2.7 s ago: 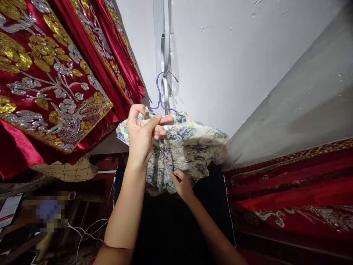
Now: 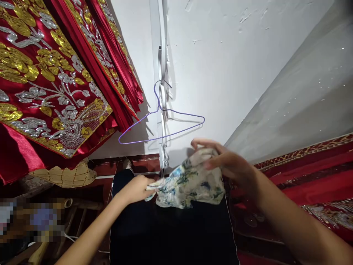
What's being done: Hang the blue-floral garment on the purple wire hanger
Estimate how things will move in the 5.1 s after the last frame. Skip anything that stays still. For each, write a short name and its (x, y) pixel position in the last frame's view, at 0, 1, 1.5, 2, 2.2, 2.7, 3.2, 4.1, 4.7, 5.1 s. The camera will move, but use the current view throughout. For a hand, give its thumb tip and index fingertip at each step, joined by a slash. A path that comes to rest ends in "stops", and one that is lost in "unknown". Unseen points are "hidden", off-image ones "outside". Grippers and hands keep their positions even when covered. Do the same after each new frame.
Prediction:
blue-floral garment: (190, 183) (165, 172) (180, 158) (170, 160) (177, 148) (144, 212) (176, 164) (172, 153) (155, 155) (155, 155)
purple wire hanger: (161, 121) (175, 125) (163, 113) (160, 111) (148, 93) (121, 153) (188, 99) (177, 92) (169, 106) (169, 106)
left hand: (159, 190)/(152, 193) (131, 140)/(138, 129) (128, 131)/(132, 126) (130, 128)/(123, 137) (124, 119)/(119, 130) (150, 124)/(153, 126) (130, 131)/(143, 140) (144, 159)/(144, 154) (146, 169)/(144, 164) (154, 177)/(158, 170)
right hand: (207, 169)/(198, 151) (188, 161)/(185, 146) (223, 129)/(221, 135) (248, 116)/(215, 120) (293, 99)/(228, 104) (180, 153)/(174, 134) (235, 125)/(229, 130) (224, 118)/(220, 120) (192, 152)/(189, 159) (169, 180)/(170, 187)

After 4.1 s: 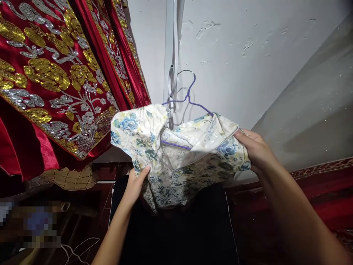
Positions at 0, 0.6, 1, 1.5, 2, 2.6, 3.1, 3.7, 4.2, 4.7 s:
blue-floral garment: (178, 163) (160, 164) (160, 164) (163, 169) (173, 161) (166, 156) (175, 164) (174, 158) (180, 183) (171, 220)
purple wire hanger: (188, 107) (179, 119) stops
left hand: (150, 166)/(149, 162) (150, 178)/(148, 172) (158, 186)/(162, 179) (143, 190)/(129, 185) (176, 195)/(171, 190) (172, 191)/(170, 190) (182, 131)/(180, 133) (120, 158)/(124, 156) (167, 171)/(170, 175) (172, 187)/(178, 184)
right hand: (230, 133)/(226, 135) (198, 163)/(194, 171) (173, 191)/(173, 199) (177, 194)/(178, 204) (178, 194)/(178, 204) (184, 125)/(184, 130) (184, 134)/(184, 141) (170, 180)/(172, 187) (182, 188)/(183, 196) (170, 204)/(169, 198)

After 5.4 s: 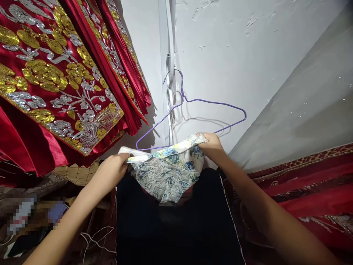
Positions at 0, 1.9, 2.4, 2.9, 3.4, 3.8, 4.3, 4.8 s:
blue-floral garment: (167, 169) (208, 139) (156, 198) (176, 148) (184, 158) (169, 155) (173, 153) (170, 156)
purple wire hanger: (186, 116) (221, 72) (145, 154) (162, 95) (170, 118) stops
left hand: (125, 165)/(131, 166) (152, 118)/(156, 105) (152, 167)/(155, 171) (140, 131)/(136, 123) (165, 154)/(163, 163) (162, 164)/(166, 164) (173, 179)/(173, 183) (170, 168)/(170, 166)

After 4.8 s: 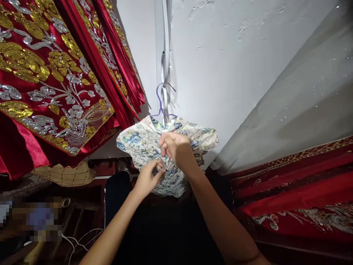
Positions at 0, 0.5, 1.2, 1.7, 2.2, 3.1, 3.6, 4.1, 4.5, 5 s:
blue-floral garment: (163, 156) (163, 149) (172, 171) (170, 185) (159, 168) (171, 162) (179, 160) (170, 158) (172, 149) (129, 202)
purple wire hanger: (163, 114) (163, 114) (163, 114) (163, 114) (163, 114) (171, 122) (160, 116) (162, 116) (132, 117) (121, 144)
left hand: (163, 168)/(163, 165) (128, 127)/(130, 128) (153, 164)/(157, 168) (163, 181)/(166, 175) unknown
right hand: (163, 135)/(160, 144) (169, 147)/(168, 158) (174, 171)/(170, 179) (175, 166)/(172, 163) (182, 146)/(185, 149) (214, 139)/(230, 119) unknown

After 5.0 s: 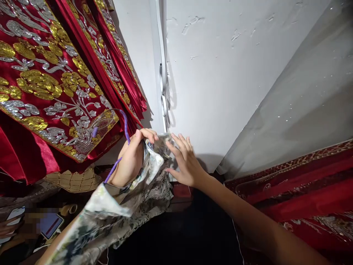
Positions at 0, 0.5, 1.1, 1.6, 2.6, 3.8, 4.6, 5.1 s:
blue-floral garment: (130, 206) (165, 166) (160, 156) (159, 159) (167, 156) (170, 155) (184, 166) (181, 198)
purple wire hanger: (122, 151) (183, 121) (161, 116) (169, 123) stops
left hand: (139, 129)/(151, 145) (131, 149)/(137, 152) (156, 148)/(157, 154) (156, 170)/(159, 168) (172, 186)/(172, 191) (134, 140)/(134, 139) (168, 172)/(171, 175) (180, 186)/(183, 189)
right hand: (168, 167)/(166, 142) (204, 155)/(209, 132) (190, 147)/(192, 121) (172, 181)/(172, 190) (173, 189)/(172, 196) (174, 161)/(174, 171) (184, 175)/(181, 182) (176, 219)/(173, 214)

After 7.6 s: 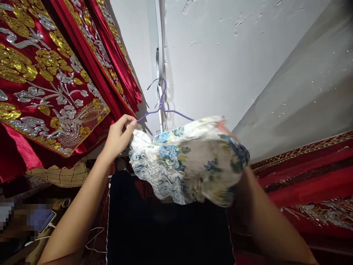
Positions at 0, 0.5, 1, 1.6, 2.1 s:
blue-floral garment: (185, 162) (169, 154) (179, 163) (143, 200) (160, 153)
purple wire hanger: (162, 114) (164, 115) (159, 123) (134, 180) (143, 112)
left hand: (135, 123)/(137, 124) (127, 129)/(127, 131) (152, 128)/(159, 123) (136, 183)/(135, 195) (146, 154)/(145, 142)

